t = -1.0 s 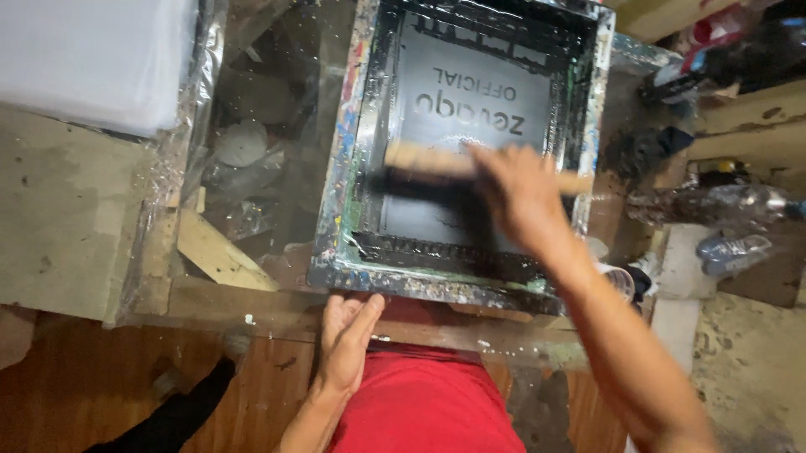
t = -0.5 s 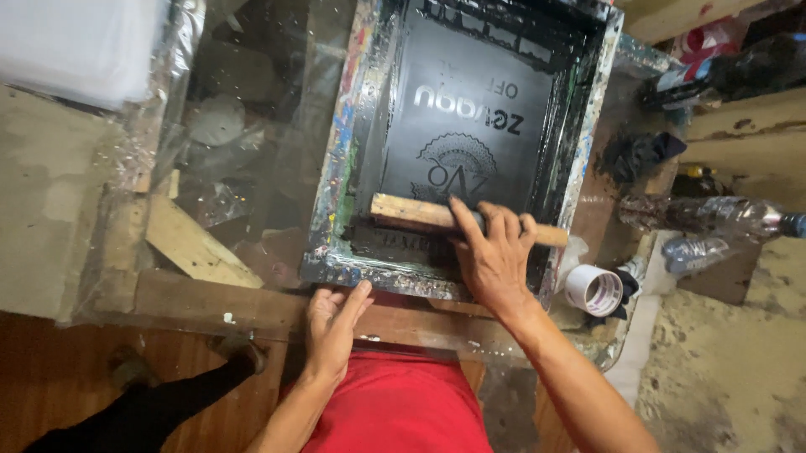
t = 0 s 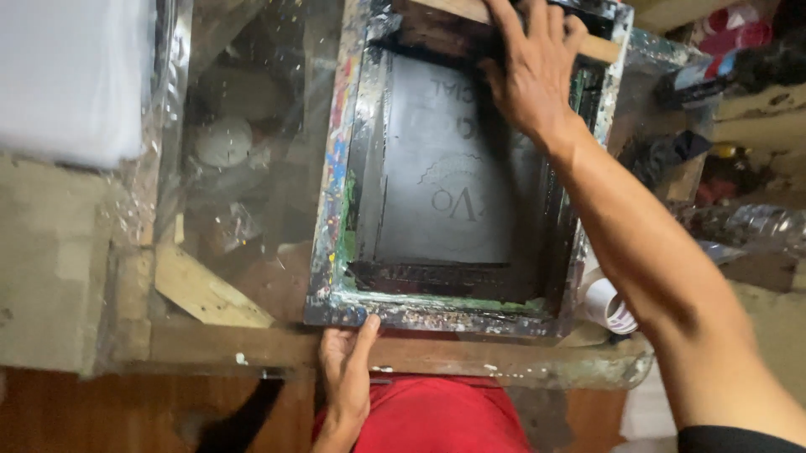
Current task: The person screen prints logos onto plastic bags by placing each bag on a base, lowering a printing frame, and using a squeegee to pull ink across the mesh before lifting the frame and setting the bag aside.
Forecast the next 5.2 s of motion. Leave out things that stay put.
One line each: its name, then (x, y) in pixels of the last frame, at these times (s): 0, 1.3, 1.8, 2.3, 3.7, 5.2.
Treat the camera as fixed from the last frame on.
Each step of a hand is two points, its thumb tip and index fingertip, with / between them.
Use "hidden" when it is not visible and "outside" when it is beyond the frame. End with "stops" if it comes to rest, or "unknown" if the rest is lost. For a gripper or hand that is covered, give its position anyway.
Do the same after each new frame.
wooden squeegee: (504, 28) hidden hidden outside (505, 184) (503, 26)
paint-stained screen printing frame: (463, 161) hidden hidden (583, 118) (471, 158) (456, 150)
clear plastic bag with logo: hidden (463, 198) (468, 210) (303, 216) (142, 212) (142, 212)
left hand: (372, 319)/(366, 318) (369, 294)/(367, 284) (402, 304)/(404, 279) (179, 349)/(153, 312) (390, 352)/(355, 362) (378, 324)/(381, 324)

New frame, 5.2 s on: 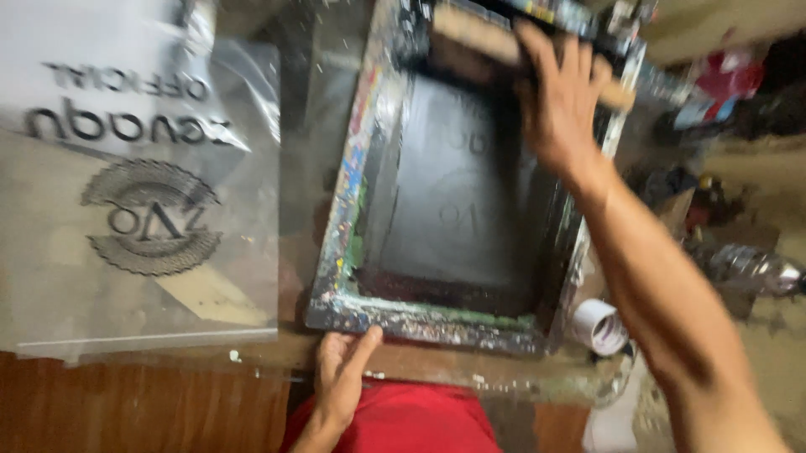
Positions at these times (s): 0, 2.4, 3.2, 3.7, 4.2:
wooden squeegee: (529, 60) hidden outside outside (656, 374)
paint-stained screen printing frame: (469, 170) hidden (648, 222) (706, 249) (576, 271)
clear plastic bag with logo: hidden (476, 237) (482, 248) (370, 242) (178, 251)
left hand: (378, 331)/(379, 332) (407, 300)/(386, 284) (420, 294)/(399, 279) (236, 315)/(224, 296) (181, 380)/(92, 383)

